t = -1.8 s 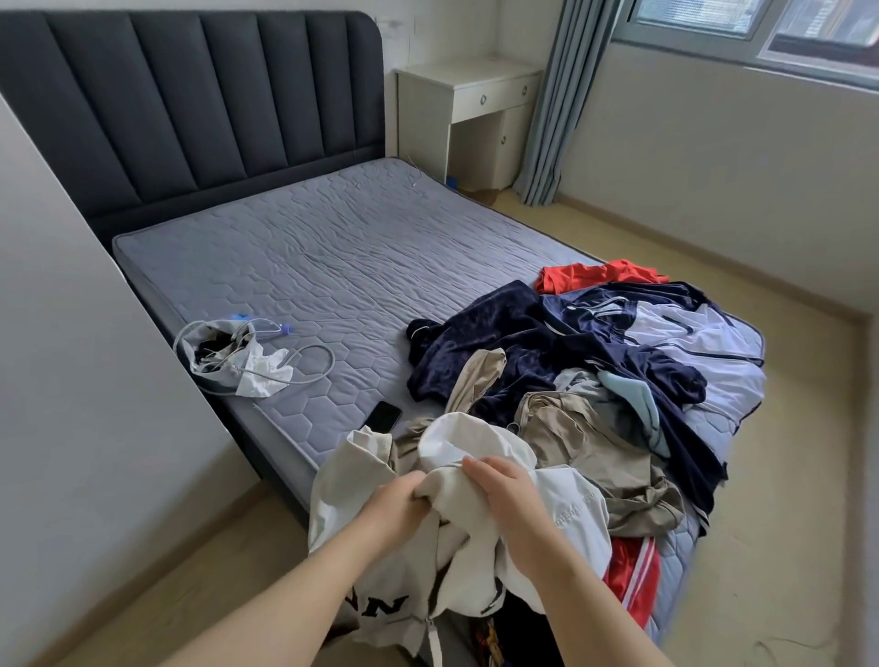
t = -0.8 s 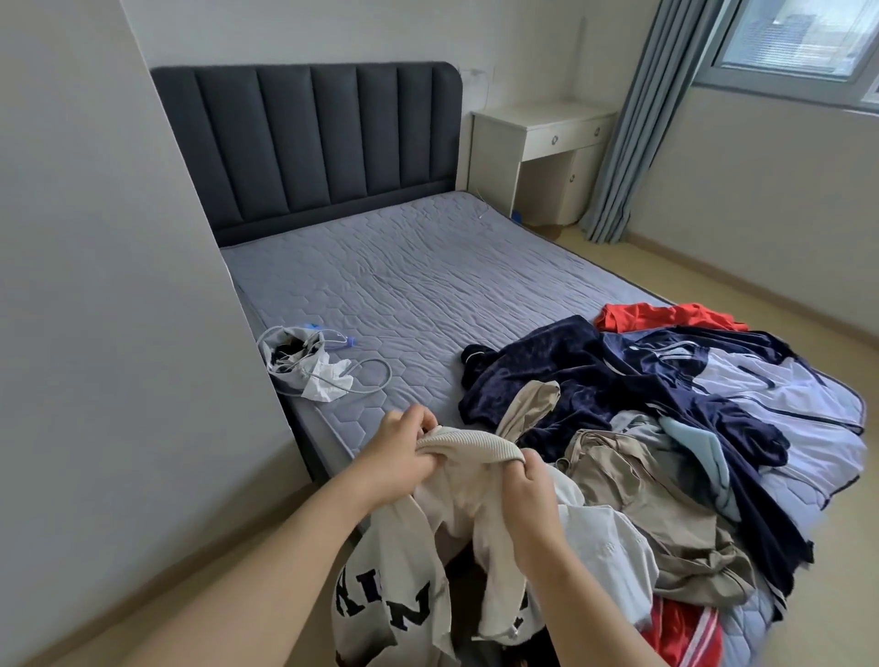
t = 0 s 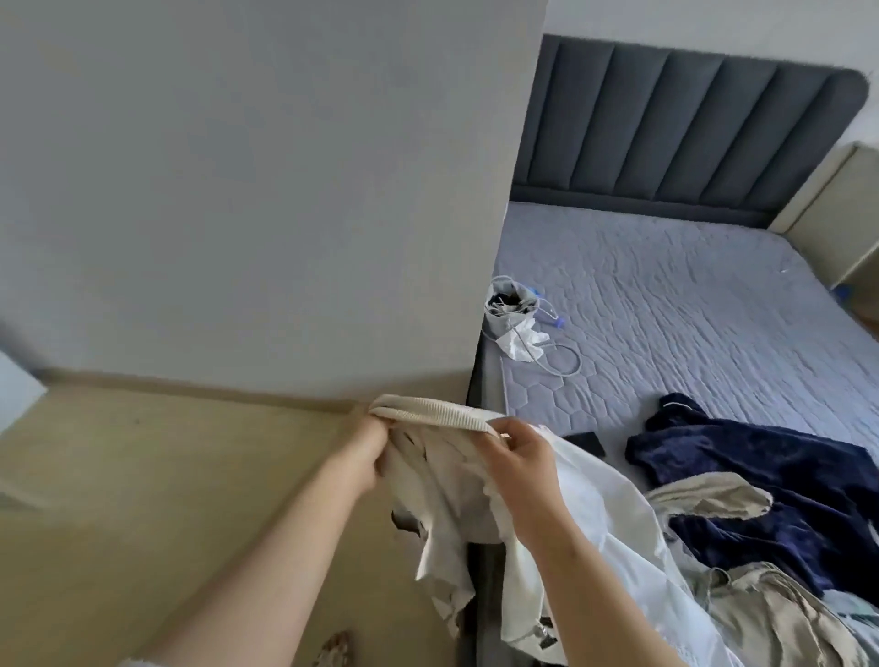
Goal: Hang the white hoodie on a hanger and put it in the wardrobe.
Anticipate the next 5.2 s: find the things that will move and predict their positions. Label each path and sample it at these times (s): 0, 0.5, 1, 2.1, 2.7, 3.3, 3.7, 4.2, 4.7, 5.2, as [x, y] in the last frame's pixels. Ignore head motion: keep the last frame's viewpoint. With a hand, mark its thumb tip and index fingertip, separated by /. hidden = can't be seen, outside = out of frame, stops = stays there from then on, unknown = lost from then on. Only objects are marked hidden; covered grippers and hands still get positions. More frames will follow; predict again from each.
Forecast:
white hoodie with dark lettering: [501, 516] [124, 538] outside hidden hidden hidden hidden hidden hidden hidden
left hand: [394, 409]/[410, 409] outside outside unknown
right hand: [467, 430]/[471, 439] [230, 446]/[203, 461] outside unknown

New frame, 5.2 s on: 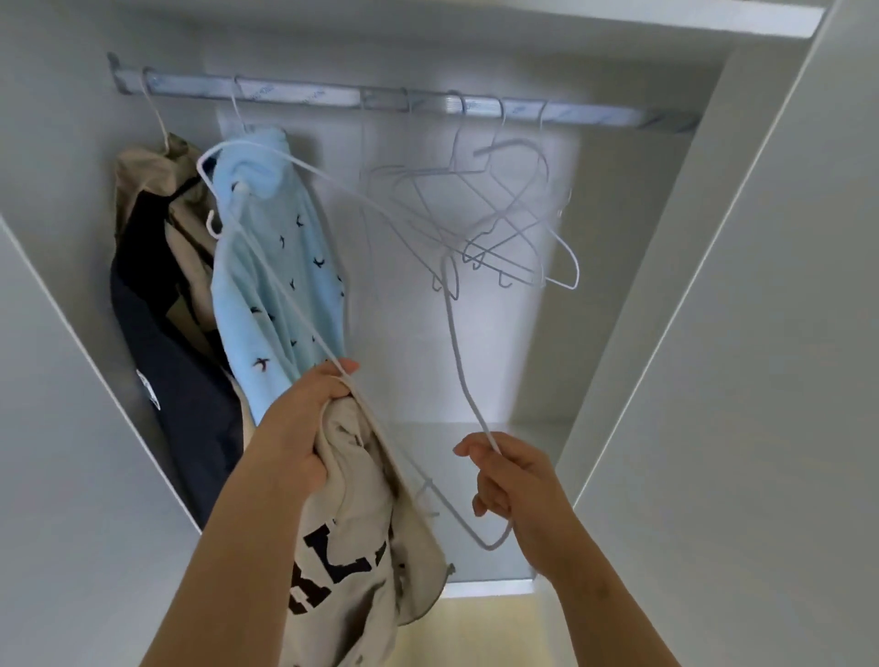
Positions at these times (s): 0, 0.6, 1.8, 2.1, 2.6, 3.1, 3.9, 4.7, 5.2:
white hoodie with dark lettering: [360, 536] [407, 658] [273, 543] [285, 570] [372, 599] [387, 609] [342, 550] [289, 568] [340, 598]
white wire hanger: [405, 309] [481, 395] [495, 478] [471, 484] [477, 504] [508, 501] [475, 344] [310, 344] [294, 458]
left hand: [348, 381]/[363, 365] [380, 449]/[422, 454] [265, 333]/[267, 340] [309, 353]/[314, 359] [419, 393]/[442, 392] [483, 474]/[475, 438] [398, 322]/[371, 339] [148, 332]/[151, 370] [178, 489]/[162, 494]
right hand: [467, 448]/[449, 457] [555, 412]/[517, 425] [546, 451]/[575, 498] [516, 443]/[535, 496] [470, 456]/[497, 509] [518, 463]/[534, 513] [436, 511]/[439, 512] [486, 450]/[475, 473] [500, 451]/[489, 470]

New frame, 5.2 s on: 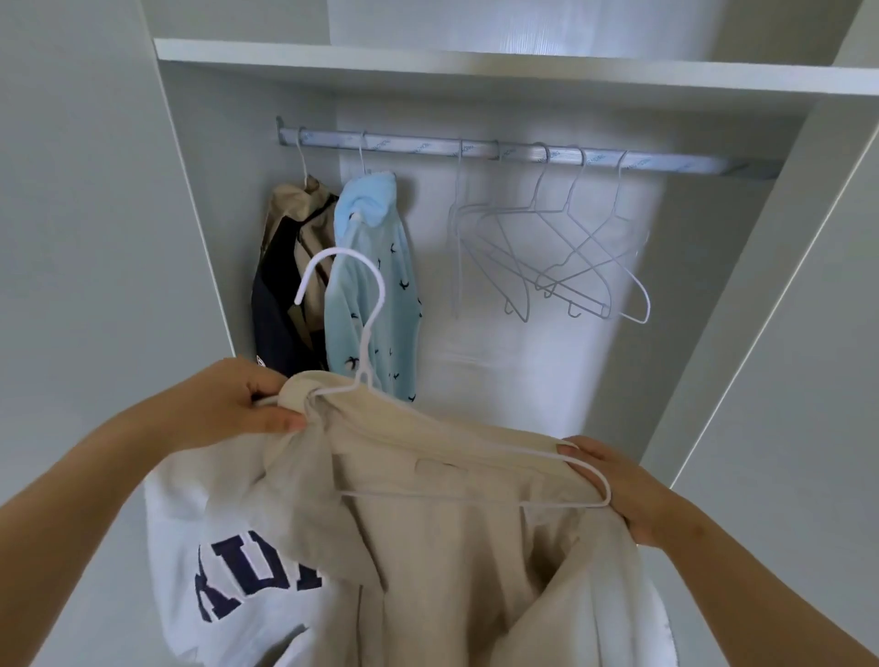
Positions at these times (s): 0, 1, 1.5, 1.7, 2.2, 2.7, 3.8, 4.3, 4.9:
white hoodie with dark lettering: [405, 536] [416, 525] [425, 534] [441, 543] [459, 548] [458, 532] [521, 523] [484, 454] [416, 319]
white wire hanger: [378, 426] [427, 392] [443, 410] [462, 411] [471, 418] [494, 397] [592, 398] [508, 343] [435, 215]
left hand: [301, 423]/[291, 424] [376, 401]/[359, 397] [401, 385]/[376, 405] [353, 379]/[336, 409] [440, 419]/[417, 388] [456, 389]/[418, 410] [466, 383]/[453, 386] [389, 329]/[396, 337] [363, 229]/[365, 238]
right hand: [554, 447]/[542, 462] [519, 403]/[526, 368] [479, 427]/[509, 453] [499, 431]/[528, 461] [520, 415]/[555, 457] [552, 403]/[554, 434] [590, 378]/[617, 429] [506, 353]/[499, 371] [430, 261]/[422, 257]

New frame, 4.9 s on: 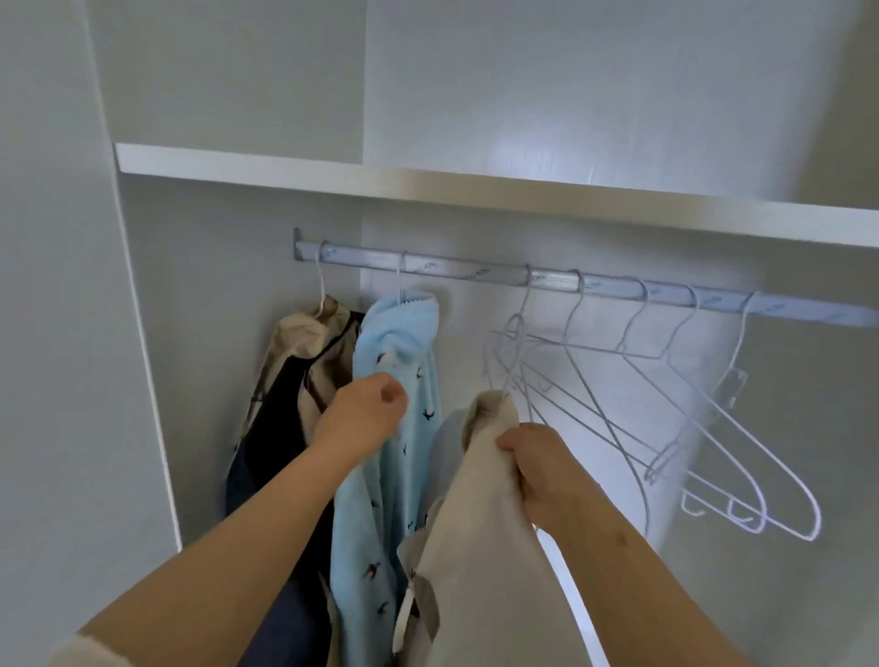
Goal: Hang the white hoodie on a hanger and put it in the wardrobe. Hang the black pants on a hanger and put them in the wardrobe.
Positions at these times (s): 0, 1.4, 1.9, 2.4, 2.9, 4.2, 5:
white hoodie with dark lettering: [481, 550] [414, 438] [435, 464] [403, 451] [395, 488] outside hidden
white wire hanger: [508, 378] [458, 310] [478, 313] [443, 309] [448, 311] hidden hidden
left hand: [399, 387]/[400, 396] [369, 406]/[389, 370] [337, 412]/[365, 375] [348, 420]/[369, 382] [361, 434]/[369, 410] unknown
right hand: [499, 446]/[488, 440] [428, 402]/[435, 382] [458, 423]/[458, 399] [398, 420]/[399, 386] [401, 421]/[418, 408] unknown

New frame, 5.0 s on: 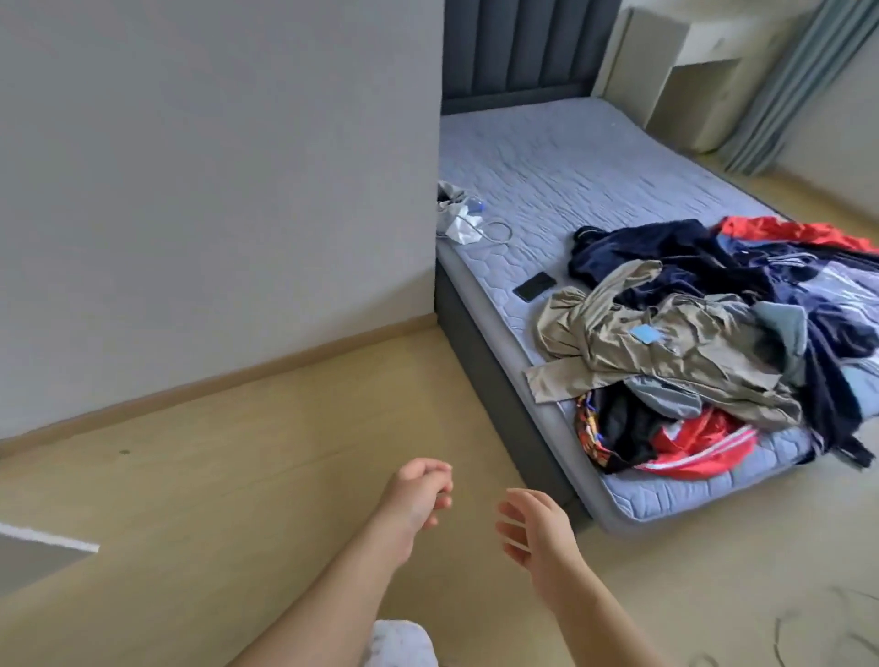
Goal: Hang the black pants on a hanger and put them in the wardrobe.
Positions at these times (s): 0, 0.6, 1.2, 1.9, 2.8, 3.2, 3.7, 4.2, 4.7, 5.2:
black pants with orange trim and colorful print: [614, 426] [614, 426] [614, 426] [622, 428] [747, 328] [778, 268] [833, 155] [702, 319] [756, 187] [719, 275]
left hand: [443, 477]/[452, 472] [562, 335]/[573, 334] [656, 340]/[666, 340] [661, 451]/[624, 434] [754, 307]/[761, 313] [815, 200]/[820, 202] [811, 55]/[831, 19] [654, 266]/[667, 255] [742, 60]/[758, 53] [739, 221]/[757, 216]
right hand: [503, 499]/[501, 498] [613, 383]/[610, 378] [721, 380]/[719, 375] [695, 433]/[692, 429] [768, 319]/[748, 330] [794, 251]/[804, 244] outside [755, 248]/[760, 240] [866, 31]/outside [767, 193]/[751, 184]

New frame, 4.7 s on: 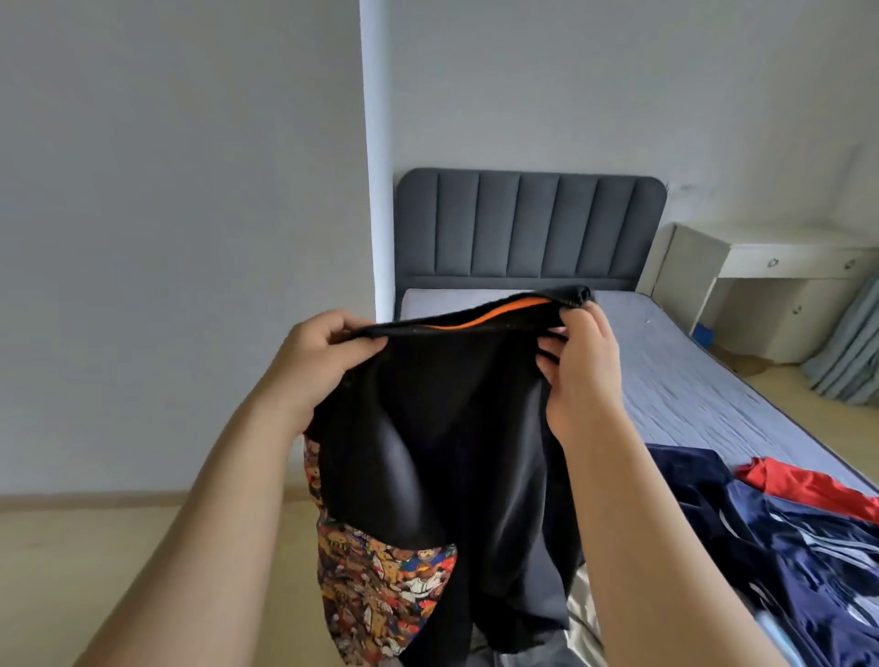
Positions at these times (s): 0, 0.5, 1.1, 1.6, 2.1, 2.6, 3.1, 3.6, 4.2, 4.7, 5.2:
black pants with orange trim and colorful print: [446, 474] [454, 575] [414, 586] [145, 666] outside outside outside outside hidden hidden hidden
left hand: [381, 334]/[386, 332] [444, 511]/[454, 513] [359, 494]/[355, 500] outside outside unknown
right hand: [559, 320]/[558, 317] [537, 472]/[541, 451] [508, 501]/[510, 515] [231, 500]/[209, 517] outside outside outside outside unknown

